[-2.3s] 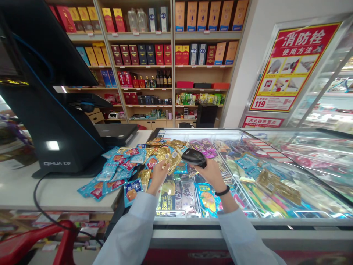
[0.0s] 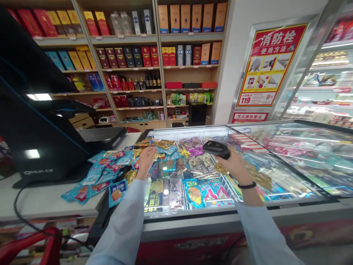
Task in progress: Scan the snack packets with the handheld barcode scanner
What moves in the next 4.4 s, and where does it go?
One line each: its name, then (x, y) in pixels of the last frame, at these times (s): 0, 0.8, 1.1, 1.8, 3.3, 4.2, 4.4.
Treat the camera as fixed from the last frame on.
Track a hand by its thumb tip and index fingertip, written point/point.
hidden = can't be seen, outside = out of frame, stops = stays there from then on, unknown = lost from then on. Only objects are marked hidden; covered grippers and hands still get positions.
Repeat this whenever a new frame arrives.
black handheld barcode scanner: (217, 149) (183, 158) (185, 156) (186, 156) (191, 156) (256, 158) (263, 162)
gold snack packet: hidden (151, 154) (151, 157) (157, 151) (161, 154) (225, 163) (235, 164)
left hand: (155, 151)/(156, 148) (152, 159)/(147, 157) (148, 157)/(146, 156) (150, 151)/(154, 149) (154, 154)/(154, 158) unknown
right hand: (215, 155)/(219, 148) (184, 164)/(185, 161) (185, 162)/(188, 162) (186, 162)/(188, 162) (191, 163)/(193, 162) (254, 165)/(259, 172) (258, 166)/(264, 175)

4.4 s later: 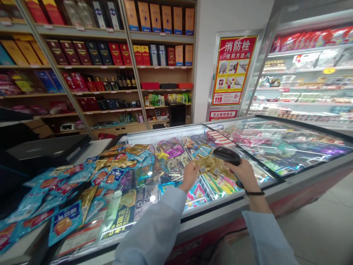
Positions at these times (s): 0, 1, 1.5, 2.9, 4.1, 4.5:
black handheld barcode scanner: (227, 156) (226, 158) (186, 154) (151, 164) (148, 165) (148, 165)
gold snack packet: (205, 162) (188, 165) stops
left hand: (199, 164)/(198, 164) (204, 165)/(202, 158) (126, 161)/(125, 157) (114, 171)/(113, 168) (107, 168)/(104, 163) (113, 169)/(113, 165)
right hand: (224, 161)/(229, 169) (222, 163)/(229, 172) (183, 162)/(189, 164) (150, 171)/(155, 170) stops

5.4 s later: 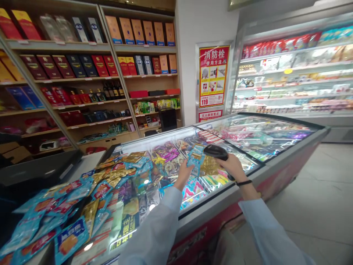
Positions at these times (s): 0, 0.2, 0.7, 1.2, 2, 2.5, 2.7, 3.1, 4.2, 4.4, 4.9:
black handheld barcode scanner: (216, 152) (226, 152) (228, 155) (205, 148) (147, 170) (151, 168) (152, 166) (151, 169) (151, 172) (154, 172) (186, 155)
blue snack packet: (196, 158) (202, 158) (207, 162) (203, 166) (203, 166) (203, 166) (203, 166) (203, 166) (203, 166) (203, 166) hidden
blue snack packet: hidden hidden hidden hidden (102, 190) (109, 175) (119, 176) (132, 182) (123, 181) (124, 180) (143, 173)
left hand: (197, 164)/(194, 157) (204, 163)/(202, 155) (205, 164)/(207, 161) (141, 152)/(143, 146) (104, 194)/(106, 186) (104, 179)/(108, 175) (115, 177)/(119, 175) (126, 179)/(129, 177) (119, 178)/(121, 178) (119, 178)/(119, 179) (143, 175)/(140, 170)
right hand: (215, 158)/(219, 163) (225, 157)/(227, 162) (227, 160)/(229, 165) (202, 154)/(207, 160) (147, 176)/(151, 176) (152, 173)/(155, 171) (153, 172)/(156, 170) (153, 176)/(155, 173) (153, 178)/(156, 175) (155, 178)/(158, 176) (186, 161)/(190, 160)

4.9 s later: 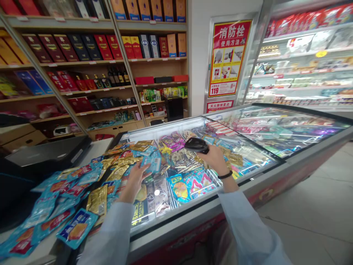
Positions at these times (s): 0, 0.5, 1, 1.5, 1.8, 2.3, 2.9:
black handheld barcode scanner: (197, 146) (233, 139) (232, 143) (212, 145) (198, 146) (164, 152) (165, 153)
blue snack packet: (152, 161) (213, 154) (219, 155) (216, 158) stops
gold snack packet: hidden hidden hidden hidden hidden (113, 166) (121, 164)
left hand: (151, 163)/(148, 158) (211, 155)/(206, 147) (217, 153)/(217, 150) (165, 152)/(169, 150) (124, 164)/(128, 160) (116, 170)/(113, 166) (123, 169)/(120, 165)
right hand: (197, 151)/(201, 151) (230, 145)/(235, 146) (232, 148)/(236, 149) unknown

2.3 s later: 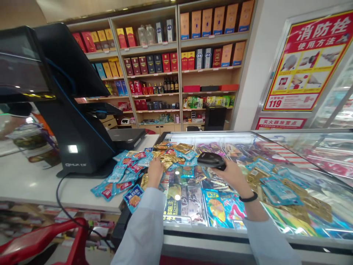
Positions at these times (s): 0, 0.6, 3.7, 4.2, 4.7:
black handheld barcode scanner: (211, 161) (211, 163) (276, 161) (321, 181) (303, 166)
gold snack packet: (161, 159) (168, 159) hidden (262, 176) (259, 176)
right hand: (212, 167)/(213, 161) (211, 168)/(213, 165) (277, 166)/(282, 169) (315, 184)/(324, 193) (296, 170)/(304, 176)

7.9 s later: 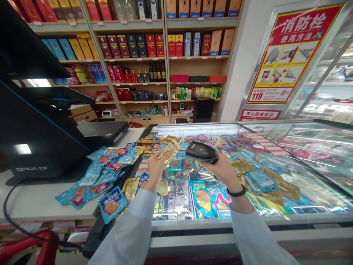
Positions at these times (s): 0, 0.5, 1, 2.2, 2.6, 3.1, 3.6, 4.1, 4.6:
black handheld barcode scanner: (202, 152) (222, 143) (301, 155) hidden (191, 156) (184, 159) (187, 159) (184, 163) (185, 165)
gold snack packet: (168, 152) (177, 148) (255, 165) (244, 174) stops
blue snack packet: (144, 180) (144, 180) (144, 180) (144, 180) (149, 178) (154, 167) (164, 160) stops
left hand: (168, 153)/(167, 153) (177, 150)/(174, 147) (250, 161)/(242, 158) (154, 159)/(153, 160) (152, 185)/(152, 174) (154, 171)/(156, 167) (160, 158)/(164, 154) (159, 154)/(163, 149) (161, 154)/(167, 150)
right hand: (199, 161)/(202, 159) (221, 151)/(223, 152) (295, 161)/(293, 166) unknown

